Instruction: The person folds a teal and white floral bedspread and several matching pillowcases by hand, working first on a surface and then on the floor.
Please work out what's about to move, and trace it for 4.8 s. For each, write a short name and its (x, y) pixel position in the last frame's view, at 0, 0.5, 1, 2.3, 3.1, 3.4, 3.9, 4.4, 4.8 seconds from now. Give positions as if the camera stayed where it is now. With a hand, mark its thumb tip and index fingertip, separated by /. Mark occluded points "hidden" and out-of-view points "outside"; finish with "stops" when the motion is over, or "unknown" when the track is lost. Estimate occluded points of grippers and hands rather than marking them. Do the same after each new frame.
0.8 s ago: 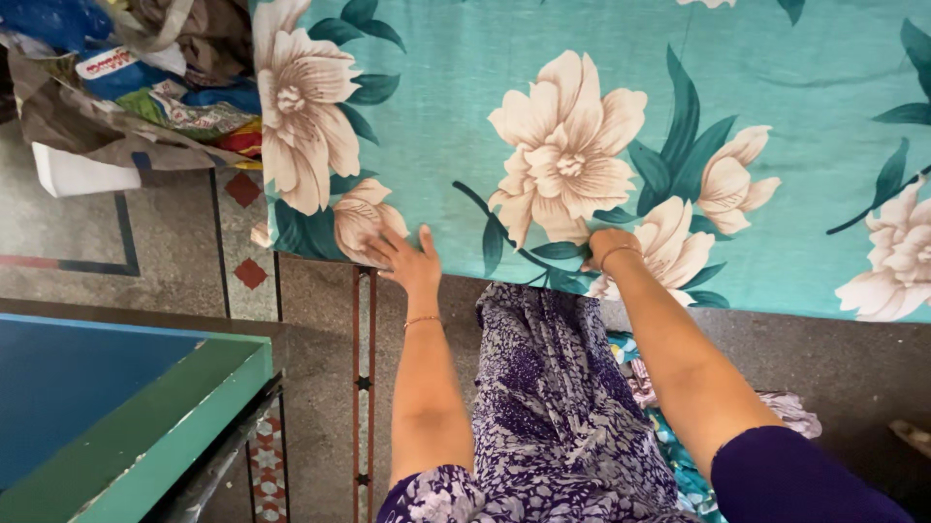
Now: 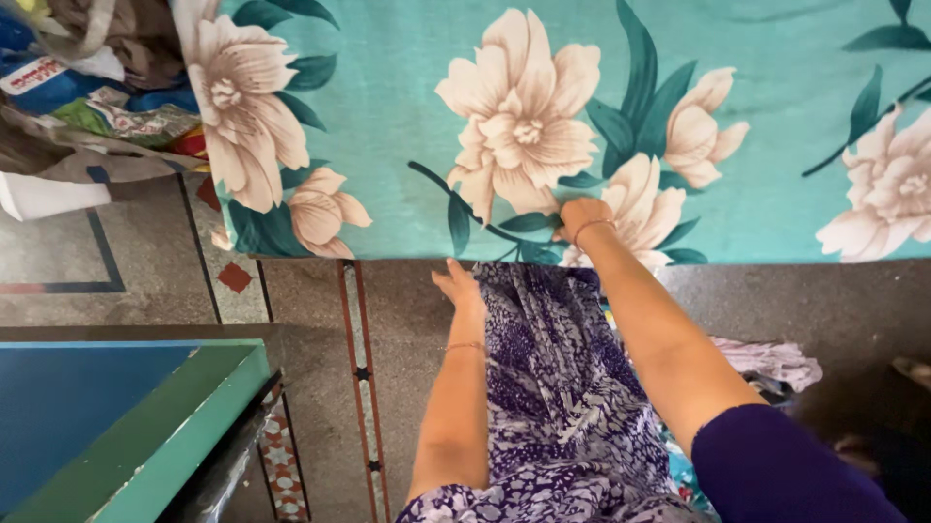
teal and white floral bedspread: (582, 131) (593, 132) (614, 146) (687, 139) (710, 139) (716, 140) (726, 137) (822, 135) (879, 129)
left hand: (450, 258)/(432, 269) (496, 250)/(496, 251) (544, 230)/(547, 228) (737, 247)/(704, 167) (734, 247)/(701, 163) (734, 247)/(702, 162) (730, 251)/(700, 167) (720, 269)/(697, 184) (701, 271)/(682, 188)
right hand: (554, 239)/(569, 225) (635, 260)/(639, 252) (725, 226)/(699, 217) (855, 238)/(843, 234) (905, 235)/(900, 232) (910, 204)/(881, 218) (905, 213)/(877, 213) outside/(919, 263) outside

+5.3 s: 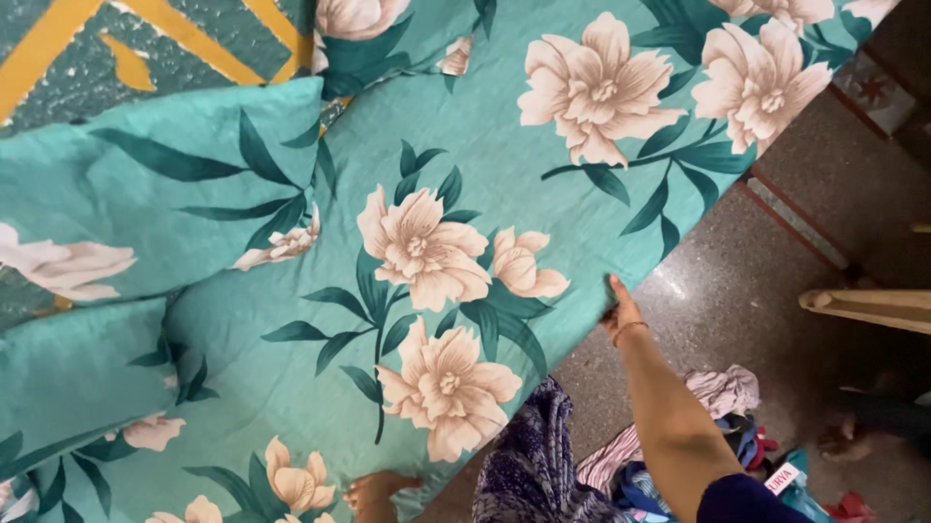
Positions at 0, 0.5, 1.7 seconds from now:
teal and white floral bedspread: (458, 283) (453, 251) (398, 219)
left hand: (429, 488)/(367, 455) (416, 447)/(364, 418) (353, 278)/(332, 265)
right hand: (609, 270)/(600, 278) (565, 313)/(594, 304) (458, 143)/(453, 121)

